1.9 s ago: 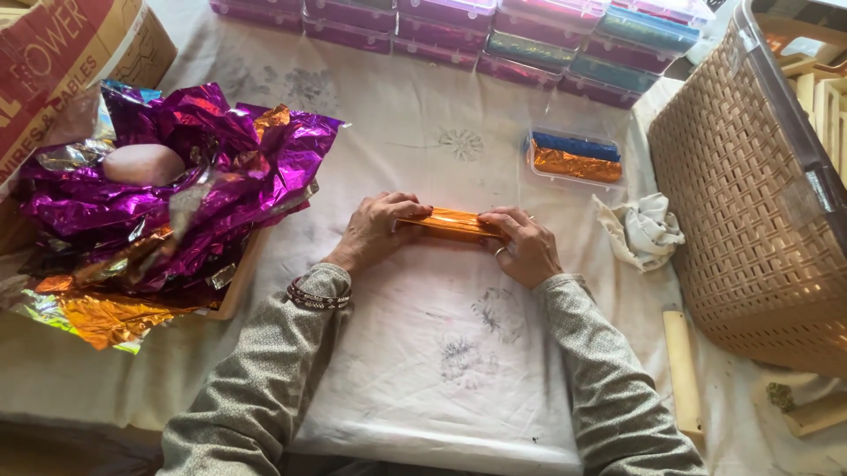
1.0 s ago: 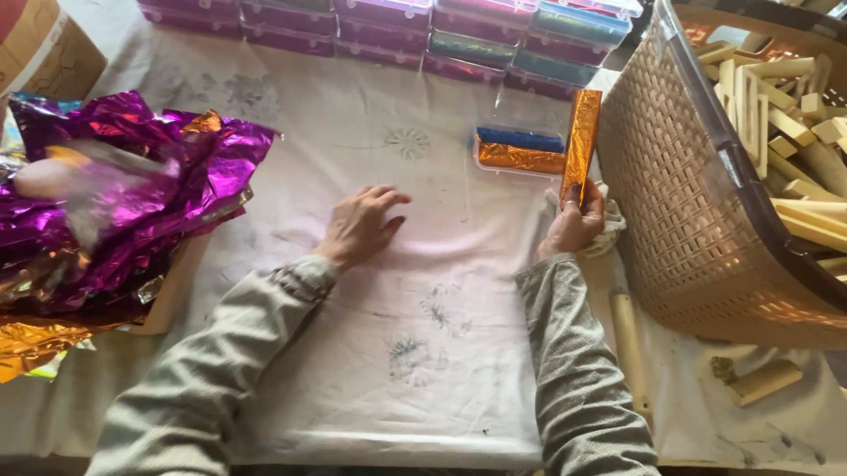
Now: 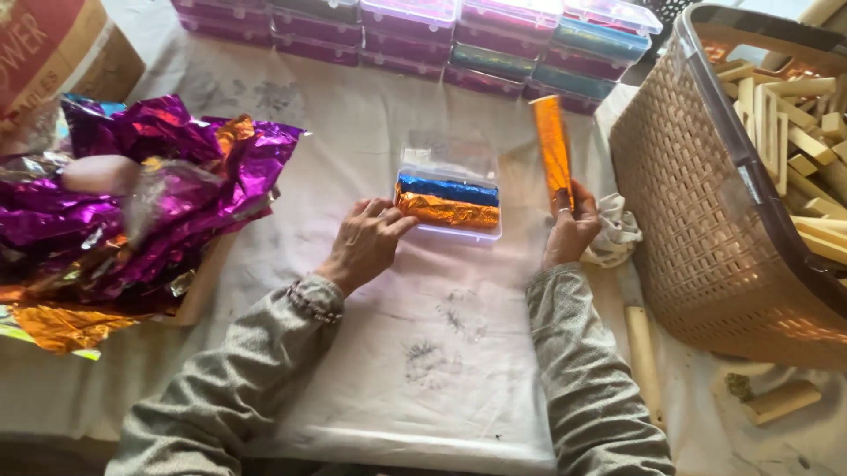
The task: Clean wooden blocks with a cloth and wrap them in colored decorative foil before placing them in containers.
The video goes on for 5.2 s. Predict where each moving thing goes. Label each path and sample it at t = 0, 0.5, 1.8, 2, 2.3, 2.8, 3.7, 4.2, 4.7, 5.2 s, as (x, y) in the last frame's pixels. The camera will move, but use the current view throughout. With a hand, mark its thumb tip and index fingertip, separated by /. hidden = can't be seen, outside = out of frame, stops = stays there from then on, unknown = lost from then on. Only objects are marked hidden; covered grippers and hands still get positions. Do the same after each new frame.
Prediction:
orange foil-wrapped block: (553, 152) (436, 210) (439, 223) (437, 224) (437, 227) (437, 226) (434, 233) (455, 208) (439, 232) (440, 232)
clear plastic lidded container: (449, 202) (435, 197) (438, 206) (435, 207) (436, 209) (437, 209) (433, 215) stops
left hand: (394, 228)/(413, 218) (393, 224)/(381, 198) (395, 219)/(393, 204) (394, 222)/(394, 205) (393, 225)/(394, 206) (392, 224)/(393, 209) (388, 230)/(389, 192) (396, 232)/(396, 229) (383, 226)/(384, 196) (395, 228)/(394, 215)
right hand: (560, 191)/(567, 180) (477, 221)/(471, 204) (476, 228)/(472, 222) (480, 230)/(471, 220) (484, 232)/(472, 222) (479, 230)/(470, 224) (476, 236)/(474, 223) (501, 221)/(492, 215) (482, 232)/(477, 224) (478, 234)/(475, 228)

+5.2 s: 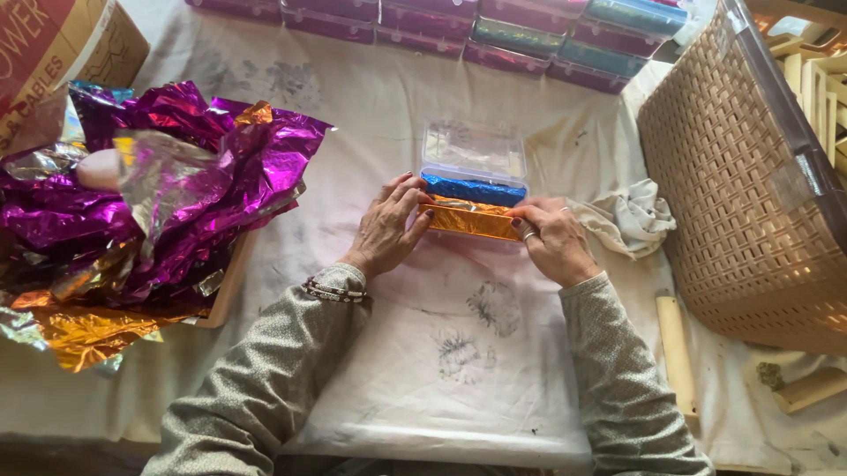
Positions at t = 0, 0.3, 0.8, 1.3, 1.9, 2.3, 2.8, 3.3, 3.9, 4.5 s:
clear plastic lidded container: (472, 204) (473, 204) (472, 203) (471, 200) (470, 199) (469, 201) (482, 207) (486, 203) (496, 209) (493, 207)
left hand: (428, 216)/(427, 202) (429, 215)/(426, 205) (430, 218)/(426, 205) (427, 214)/(428, 200) (427, 215)/(418, 187) (428, 212)/(412, 170) (415, 192)/(407, 165) (426, 123)/(425, 135) (450, 199)/(439, 162) (443, 207)/(427, 165)
right hand: (516, 222)/(511, 215) (515, 222)/(514, 220) (514, 223)/(509, 220) (512, 218)/(508, 219) (505, 227)/(508, 211) (509, 214)/(519, 194) (554, 188)/(541, 175) (566, 189)/(545, 173) (581, 185)/(549, 173) (540, 194)/(551, 175)

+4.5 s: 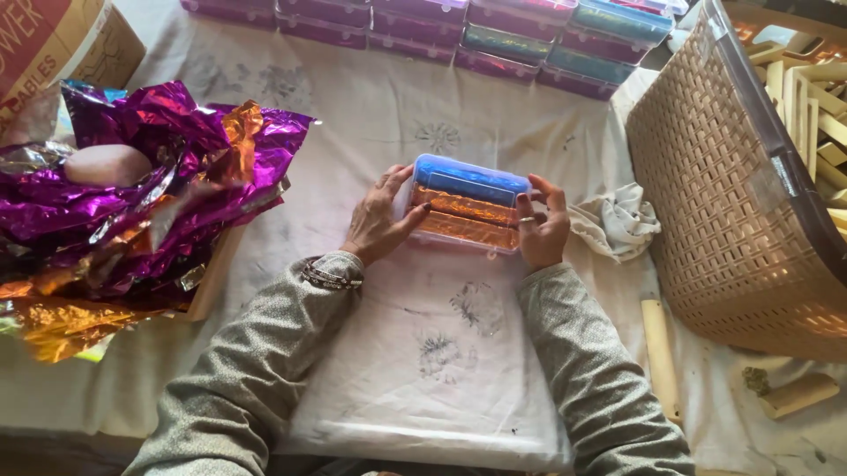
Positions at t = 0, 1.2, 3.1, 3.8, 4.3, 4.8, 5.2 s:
orange foil-wrapped block: (464, 223) (436, 202) hidden hidden hidden hidden hidden
clear plastic lidded container: (467, 205) (437, 188) hidden outside stops
left hand: (425, 207)/(410, 166) (389, 173)/(374, 152) unknown
right hand: (521, 196)/(532, 178) (505, 198)/(496, 192) (481, 232)/(485, 232) (480, 206)/(482, 203) (472, 214)/(471, 210) (510, 237)/(510, 206) (786, 138)/(818, 108)

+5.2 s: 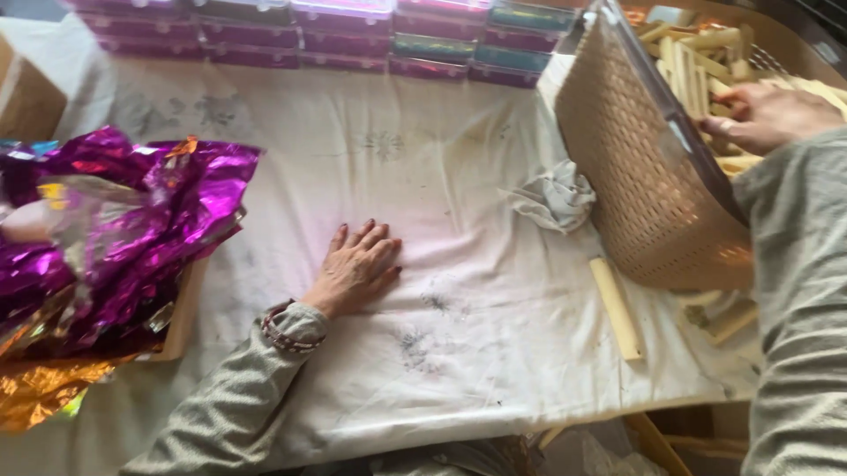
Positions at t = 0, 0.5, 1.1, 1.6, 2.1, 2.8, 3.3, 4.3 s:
bunch of slotted wooden blocks: hidden hidden (701, 97) (747, 50) (748, 65) (648, 105) (535, 237) (535, 237)
right hand: (700, 119)/(724, 91) (685, 129)/(714, 104) (693, 134)/(702, 142) (736, 89)/(743, 96) (780, 67)/(751, 75) (663, 123)/(646, 115) (718, 122)/(738, 119) (681, 146)/(679, 145)

